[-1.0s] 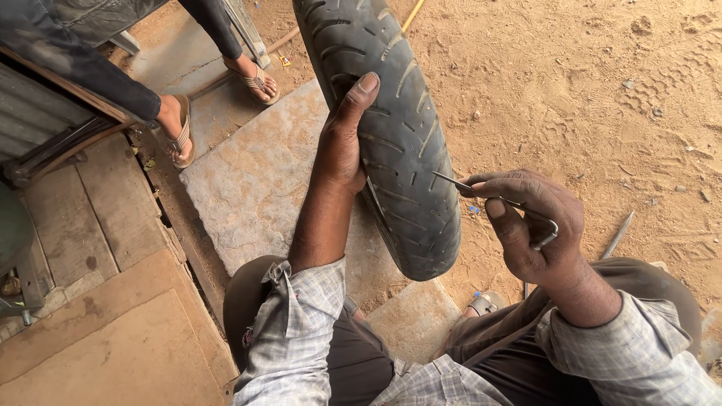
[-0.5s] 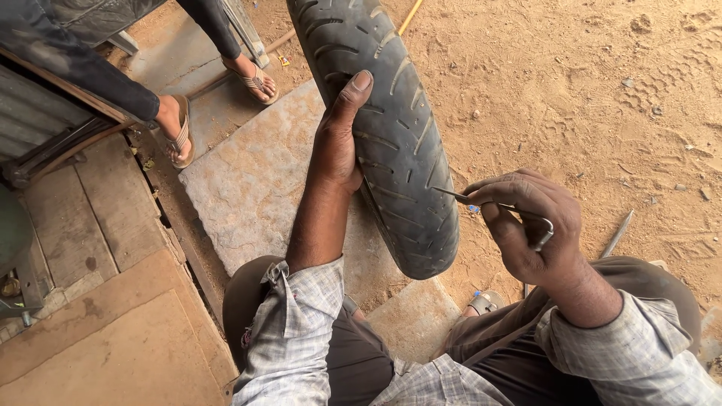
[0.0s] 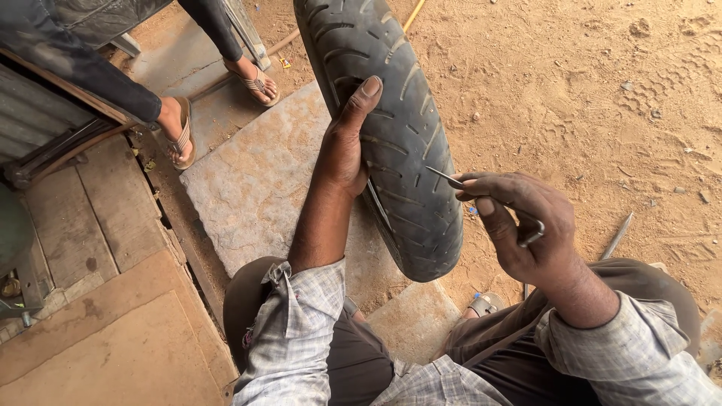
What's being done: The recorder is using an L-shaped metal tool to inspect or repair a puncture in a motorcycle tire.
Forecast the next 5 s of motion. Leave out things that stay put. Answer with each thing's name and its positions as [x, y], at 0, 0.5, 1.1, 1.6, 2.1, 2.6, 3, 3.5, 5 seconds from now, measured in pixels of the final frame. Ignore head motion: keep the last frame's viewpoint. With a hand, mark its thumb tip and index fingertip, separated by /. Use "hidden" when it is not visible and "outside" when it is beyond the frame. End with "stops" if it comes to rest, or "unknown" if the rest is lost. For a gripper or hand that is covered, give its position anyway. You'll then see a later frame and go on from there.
black motorcycle tire: [395, 132] [404, 133] [401, 159] [401, 160] [392, 139] [382, 130] [387, 133] [393, 164] [400, 153]
L-shaped metal tool: [494, 198] [529, 188] [548, 204] [533, 215] [521, 186] [516, 190] [520, 187] [545, 198] [491, 237]
left hand: [368, 84]/[383, 74] [397, 110]/[407, 87] [338, 77]/[365, 65] [338, 80]/[367, 71] [349, 70]/[375, 63] [357, 78]/[378, 71] [365, 81]/[388, 70] [322, 66]/[346, 46] [346, 82]/[364, 60]
right hand: [478, 198]/[467, 186] [525, 184]/[507, 172] [547, 206]/[527, 190] [532, 216]/[508, 211] [523, 188]/[502, 170] [515, 191]/[494, 177] [522, 187]/[499, 178] [548, 199]/[528, 184] [483, 239]/[468, 232]

